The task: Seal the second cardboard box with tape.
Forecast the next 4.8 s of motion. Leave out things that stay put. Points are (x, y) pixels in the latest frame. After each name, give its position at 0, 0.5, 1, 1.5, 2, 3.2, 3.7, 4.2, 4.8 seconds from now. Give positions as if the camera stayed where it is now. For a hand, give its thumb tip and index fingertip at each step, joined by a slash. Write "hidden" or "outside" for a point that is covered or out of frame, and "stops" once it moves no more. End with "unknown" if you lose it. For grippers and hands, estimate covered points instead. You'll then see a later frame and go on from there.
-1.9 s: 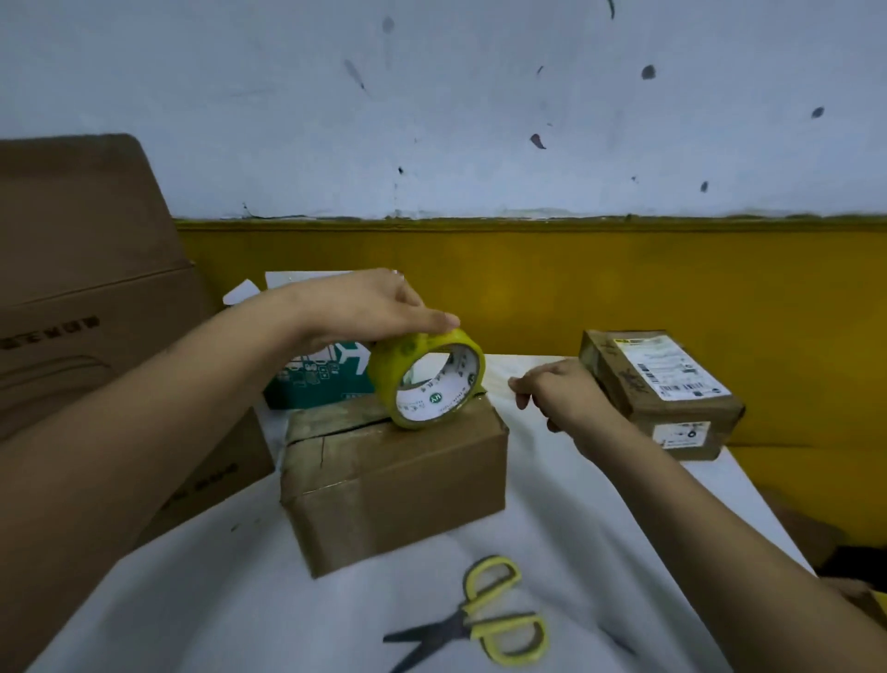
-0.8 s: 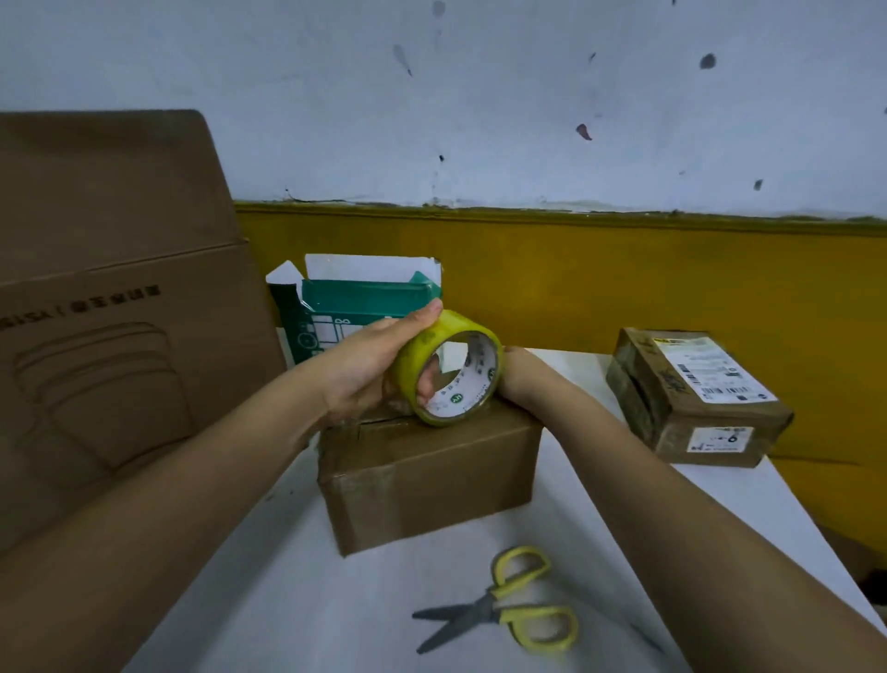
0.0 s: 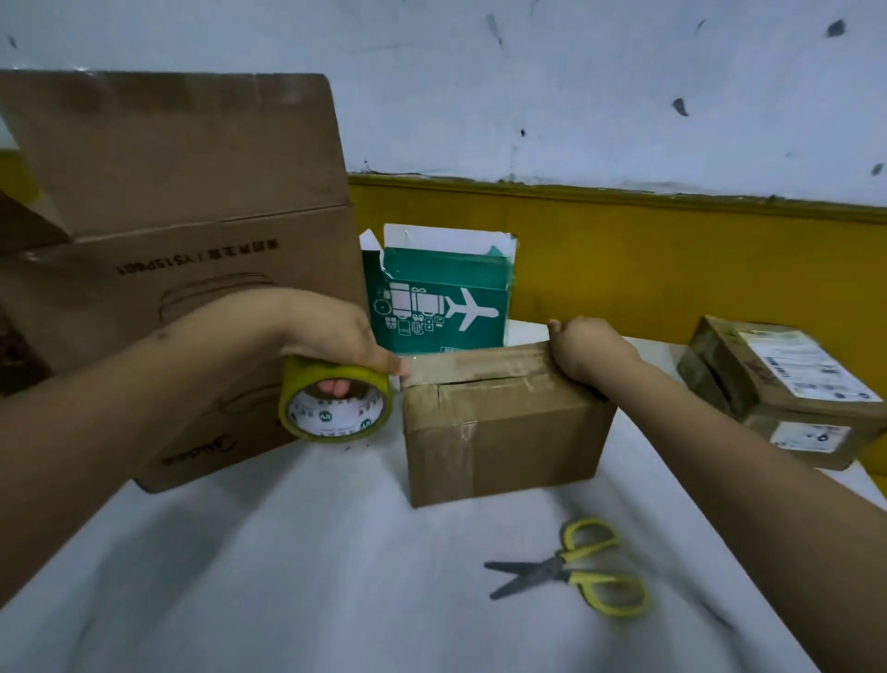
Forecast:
yellow packing tape roll: (334, 400) (351, 440) (464, 458) (508, 459) (513, 461) (508, 463) (429, 447) (438, 436) (397, 422)
small brown cardboard box: (507, 423) (508, 422) (570, 402) (585, 377) (572, 379) stops
yellow-handled scissors: (564, 568) (564, 568) (564, 568) (564, 568) (578, 569) (580, 422) (573, 484) (560, 526) (560, 526)
left hand: (412, 364)/(365, 385) (419, 378)/(371, 418) (487, 406)/(488, 439) (549, 396)/(536, 425) (539, 411)/(540, 405) (530, 404)/(538, 408) (454, 394)/(467, 398) (451, 383)/(467, 387) (405, 369)/(424, 362)
right hand: (553, 320)/(564, 345) (459, 330)/(463, 335) (452, 365)/(471, 355) (491, 354)/(501, 339) (607, 588)/(581, 547) (557, 427)/(593, 473) (553, 500)/(582, 533) (540, 456)/(563, 467) (419, 370)/(437, 365)

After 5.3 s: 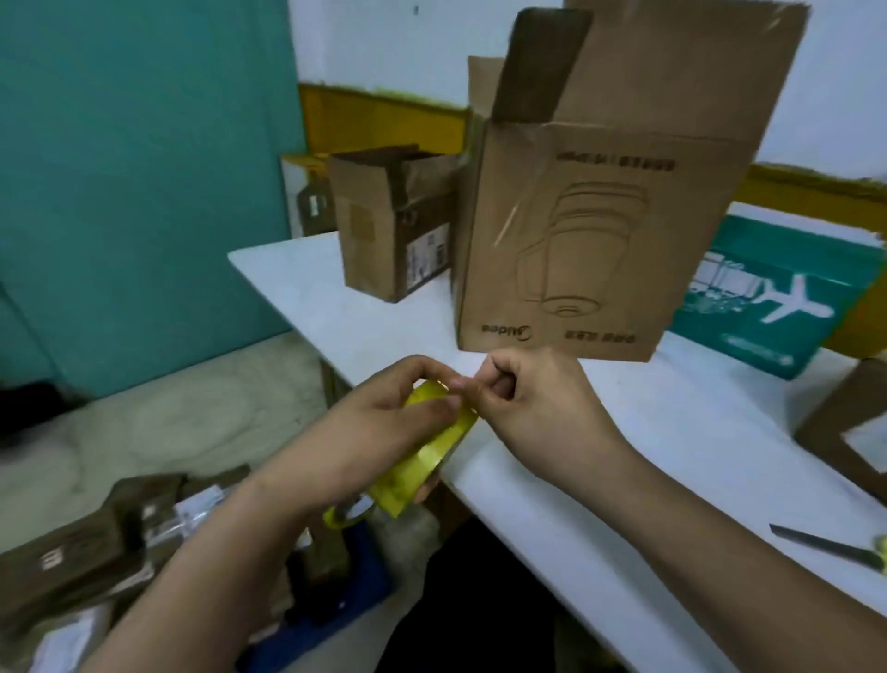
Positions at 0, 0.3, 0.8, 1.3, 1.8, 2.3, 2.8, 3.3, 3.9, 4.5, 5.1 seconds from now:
yellow packing tape roll: (420, 451) (377, 542) (412, 534) (443, 526) stops
small brown cardboard box: (852, 427) (852, 427) (852, 427) (852, 427) (886, 421) (854, 443) (849, 412) outside outside outside outside
left hand: (461, 397)/(468, 384) (431, 451)/(419, 421) (449, 455)/(413, 452) (479, 428)/(463, 392) outside outside outside outside outside outside outside
right hand: (453, 376)/(478, 403) (434, 417)/(463, 441) (456, 425)/(514, 401) (508, 394)/(521, 382) outside outside outside outside outside outside outside

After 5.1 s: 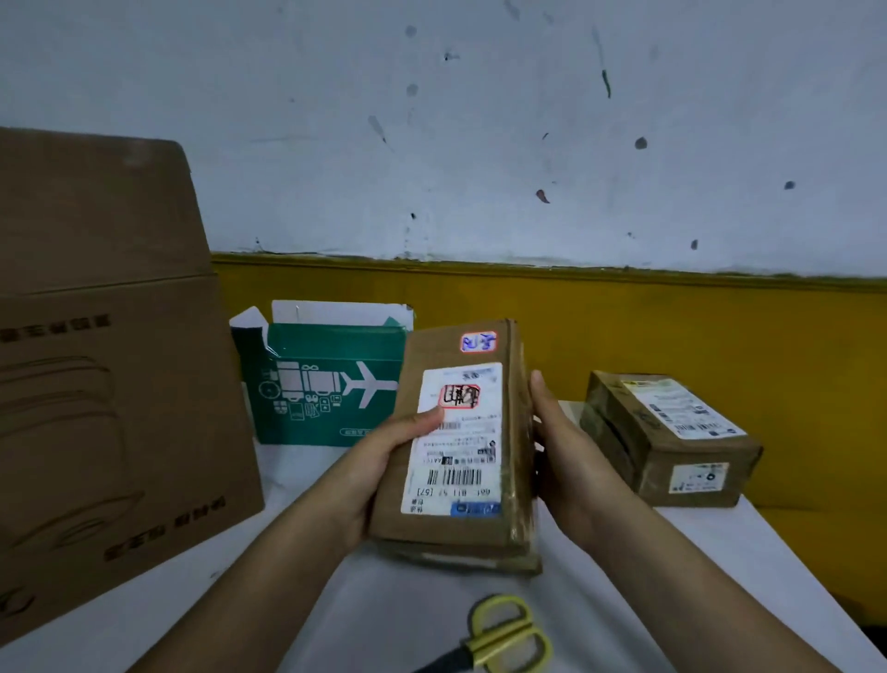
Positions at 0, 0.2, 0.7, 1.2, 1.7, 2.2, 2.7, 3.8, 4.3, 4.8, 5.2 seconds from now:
yellow packing tape roll: outside outside outside outside outside hidden hidden outside outside outside (177, 668)
small brown cardboard box: (457, 444) (449, 432) (473, 429) (269, 559) (246, 581) (246, 581) (246, 581) (246, 581) (246, 581) (332, 556) (365, 525)
left hand: (446, 422)/(462, 432) (420, 407)/(443, 414) (415, 401)/(431, 405) (210, 497)/(253, 503) outside outside outside (79, 493)/outside (141, 531)/(60, 562) (253, 542)/(214, 613) (241, 555)/(255, 589)
right hand: (527, 374)/(488, 388) (483, 390)/(492, 372) (514, 388)/(481, 396) (334, 473)/(292, 513) outside outside outside (304, 524)/(308, 549) (300, 573)/(301, 628) (305, 490)/(371, 453) (331, 519)/(378, 449)

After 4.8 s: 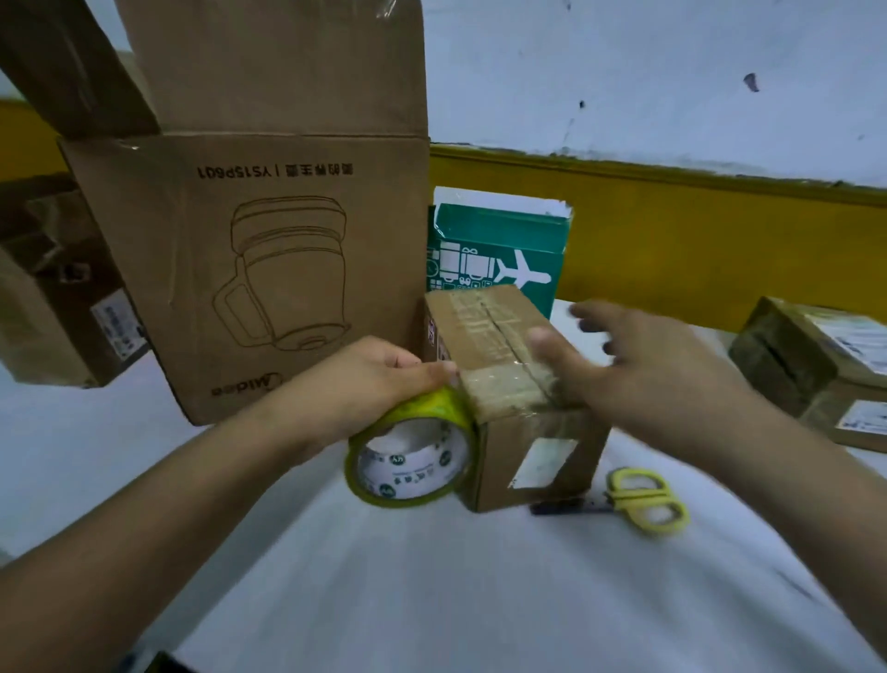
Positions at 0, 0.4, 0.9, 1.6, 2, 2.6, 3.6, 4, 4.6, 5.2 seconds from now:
yellow packing tape roll: (410, 450) (463, 403) (489, 456) (552, 399) (525, 416) (546, 398) (597, 386) (585, 411) (550, 390) (544, 399)
small brown cardboard box: (510, 395) (534, 381) (595, 364) (615, 355) (622, 335) (624, 363) (681, 340) (670, 352) (667, 327) (624, 352)
left hand: (466, 362)/(432, 408) (479, 359)/(486, 386) (544, 390)/(511, 437) (589, 354)/(572, 382) (593, 356)/(549, 385) (625, 342)/(582, 375) (648, 345)/(610, 370) (636, 353)/(602, 377) (616, 344)/(564, 363) (611, 342)/(563, 373)
right hand: (522, 324)/(553, 319) (528, 358)/(554, 319) (681, 322)/(649, 351) (691, 339)/(655, 362) (702, 356)/(646, 357) (721, 369)/(696, 349) (769, 300)/(740, 339) (732, 331)/(709, 362) (739, 346)/(675, 354) (731, 312)/(715, 289)

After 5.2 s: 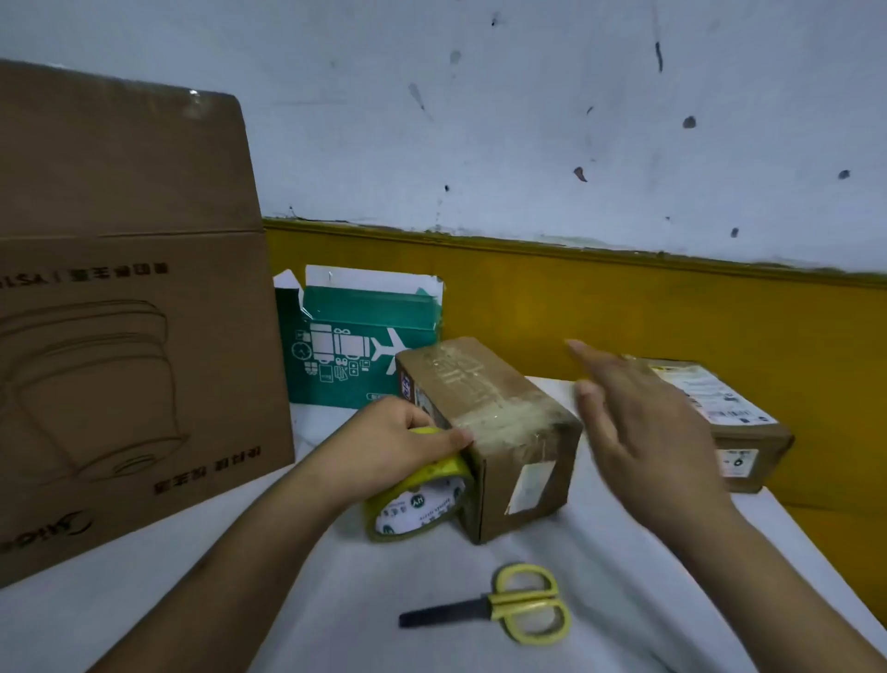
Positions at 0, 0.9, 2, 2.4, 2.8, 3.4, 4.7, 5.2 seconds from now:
yellow packing tape roll: (417, 493) (441, 526) (431, 550) (441, 543) (437, 552) (366, 561) (381, 525) (255, 547)
small brown cardboard box: (489, 433) (475, 445) (486, 445) (486, 445) (486, 445) (486, 445) (565, 426) (573, 406)
yellow-handled scissors: (491, 606) (491, 606) (476, 356) (569, 346) (567, 536) (534, 529) (480, 561) (480, 561)
left hand: (473, 426)/(435, 461) (483, 444)/(468, 465) (501, 468)/(487, 495) (480, 478)/(485, 486) (476, 482)/(484, 492) (430, 495)/(430, 507) (421, 453)/(426, 464) (283, 454)/(322, 463)
right hand: (573, 387)/(563, 363) (498, 417)/(485, 398) (475, 376)/(484, 394) (561, 346)/(525, 419) (544, 536)/(598, 631) (525, 558)/(546, 608) (571, 398)/(591, 357) (280, 468)/(302, 463)

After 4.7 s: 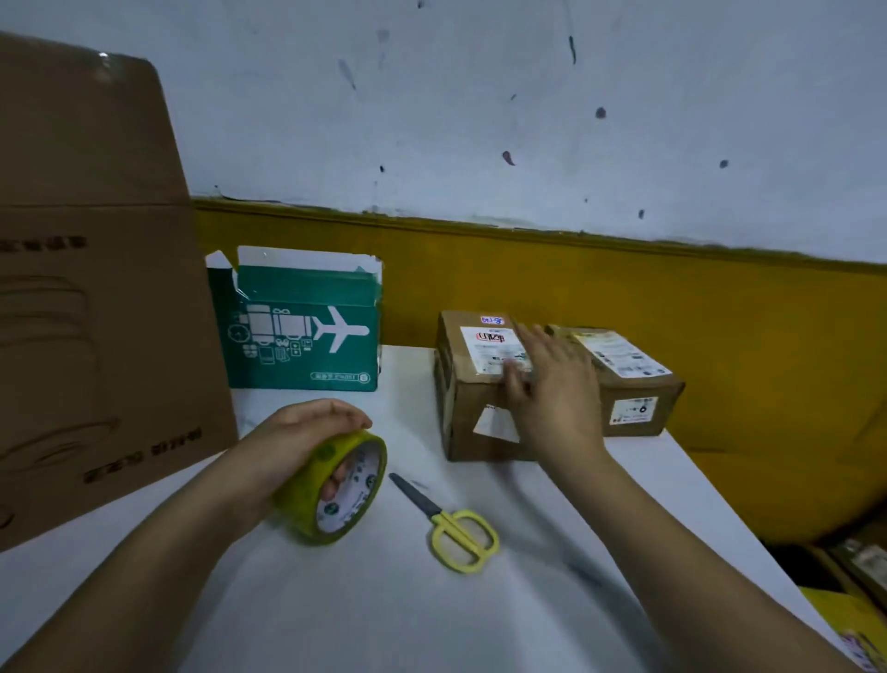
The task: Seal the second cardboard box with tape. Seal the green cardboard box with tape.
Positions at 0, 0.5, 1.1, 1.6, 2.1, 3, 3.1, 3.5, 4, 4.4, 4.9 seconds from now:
yellow packing tape roll: (333, 487) (155, 533) hidden outside hidden hidden hidden hidden hidden hidden outside
small brown cardboard box: (499, 386) (503, 368) stops
green box with airplane print: (298, 322) (298, 322) (298, 322) (298, 322) (298, 322) (301, 319) (303, 321) (358, 322) (255, 447) (215, 484) (211, 499)
left hand: (368, 418)/(374, 428) (231, 420)/(271, 427) outside outside (385, 377)/(377, 373) (309, 322)/(323, 319) (297, 338)/(311, 334) (242, 265)/(222, 218) (135, 361)/(138, 349) (88, 447)/(96, 421) (81, 455)/(99, 457)
right hand: (503, 361)/(520, 324) (229, 431)/(250, 429) outside outside (450, 356)/(474, 326) (333, 306)/(354, 261) (339, 295)/(349, 285) (432, 258)/(452, 268) (346, 328)/(364, 331) (133, 418)/(141, 409) (106, 445)/(143, 461)

